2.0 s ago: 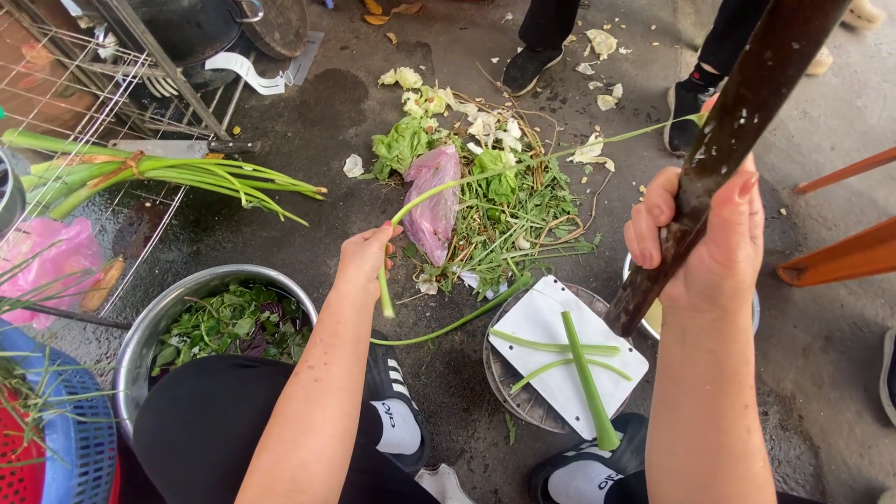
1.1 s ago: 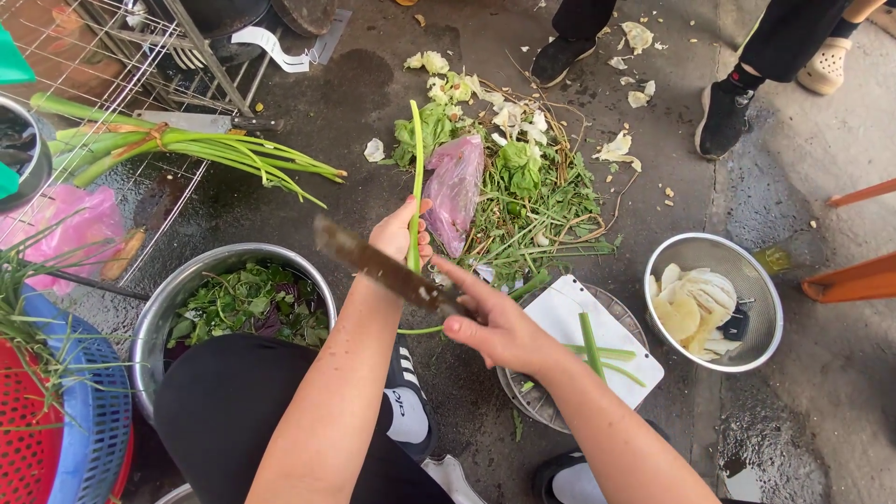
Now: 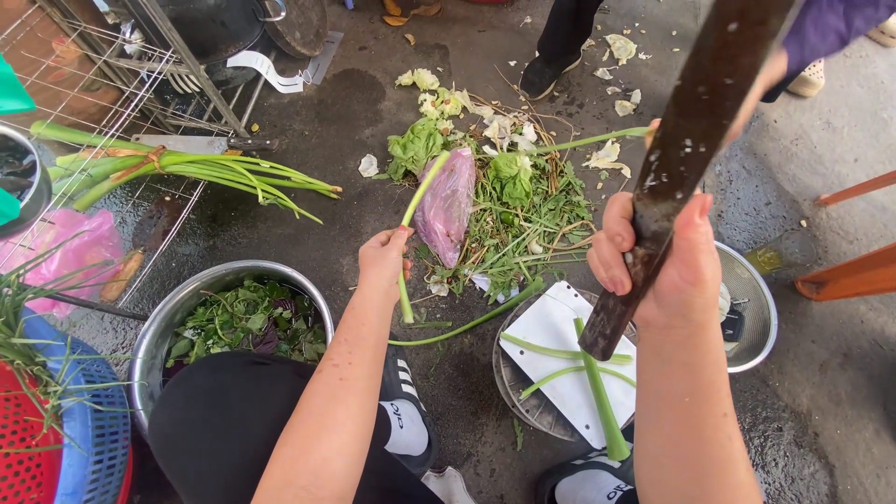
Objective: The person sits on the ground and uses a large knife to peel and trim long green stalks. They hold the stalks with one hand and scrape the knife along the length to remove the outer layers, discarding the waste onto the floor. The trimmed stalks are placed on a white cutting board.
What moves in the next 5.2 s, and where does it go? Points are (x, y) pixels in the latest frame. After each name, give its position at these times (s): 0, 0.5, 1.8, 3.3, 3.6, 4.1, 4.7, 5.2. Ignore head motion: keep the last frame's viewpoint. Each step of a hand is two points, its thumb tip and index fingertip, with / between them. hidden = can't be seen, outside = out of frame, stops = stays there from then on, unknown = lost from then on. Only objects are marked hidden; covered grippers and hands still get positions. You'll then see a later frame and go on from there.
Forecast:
large knife with wooden handle: (682, 161) (553, 212) (516, 258) (812, 364) (823, 369) (833, 367) (715, 304) (539, 265)
thin green stalk: (407, 221) (436, 203) (442, 225) (550, 366) (563, 363) stops
thick green stalk: (599, 392) (599, 392) (599, 392) (599, 392) (599, 392) (604, 384) (576, 213) (486, 237)
left hand: (403, 229)/(407, 232) (429, 218)/(426, 210) (450, 227)/(459, 217) (555, 344)/(549, 351) (560, 347)/(547, 341) (601, 338)/(593, 356) (586, 192)/(583, 186) (497, 256)/(485, 257)
right hand: (717, 191)/(628, 175) (567, 203)/(529, 200) (550, 228)/(502, 270) (823, 354)/(781, 329) (837, 362)/(787, 333) (847, 361)/(793, 329) (738, 290)/(687, 264) (553, 261)/(525, 234)

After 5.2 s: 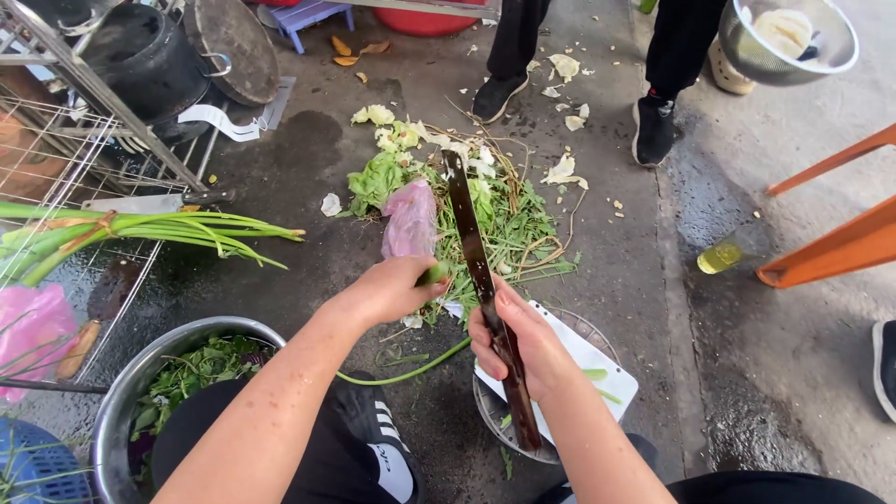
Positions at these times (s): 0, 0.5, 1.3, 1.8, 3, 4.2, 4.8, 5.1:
large knife with wooden handle: (486, 297) (469, 295) (510, 286) (486, 290) (358, 344) (347, 346) (462, 239) (519, 197)
thick green stalk: (434, 273) (415, 268) (272, 217) (265, 212) (350, 231) (338, 237) (352, 256) (313, 246)
left hand: (445, 292)/(436, 293) (442, 286)/(434, 281) (268, 217)/(266, 192) (221, 171)/(215, 152) (356, 189)/(363, 178) (326, 193)/(333, 191) (359, 205)/(363, 197) (297, 198)/(306, 198)
right hand: (497, 293)/(470, 267) (484, 271)/(456, 318) (524, 260)/(503, 293) (486, 262)/(478, 281) (380, 367)/(351, 322) (378, 359)/(362, 302) (483, 257)/(454, 217) (541, 225)/(501, 205)

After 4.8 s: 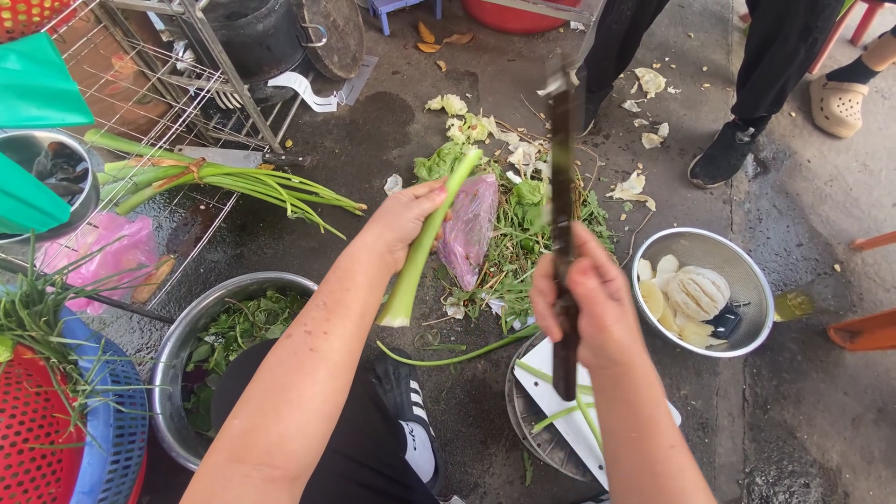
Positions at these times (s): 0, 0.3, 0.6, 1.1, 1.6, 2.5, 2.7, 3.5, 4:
large knife with wooden handle: (563, 238) (632, 206) (522, 309) (411, 312) (494, 277) (531, 249) (541, 238) (541, 260) (520, 291)
thick green stalk: (427, 238) (390, 222) (398, 215) (409, 215) (430, 240) (437, 218) (446, 215) (431, 224) (396, 173)
left hand: (445, 190)/(447, 183) (384, 175)/(390, 176) (397, 158)/(406, 168) (408, 166)/(421, 178) (454, 186)/(460, 191) (461, 202)/(463, 188) (473, 219)/(476, 198) (464, 230)/(469, 212) (395, 142)/(405, 129)
right hand: (583, 259)/(556, 215) (652, 238)/(610, 211) (506, 251)/(494, 247) (433, 342)/(422, 274) (507, 277)/(485, 238) (541, 235)/(508, 234) (578, 199)/(525, 263) (571, 228)/(535, 280) (543, 253)/(516, 295)

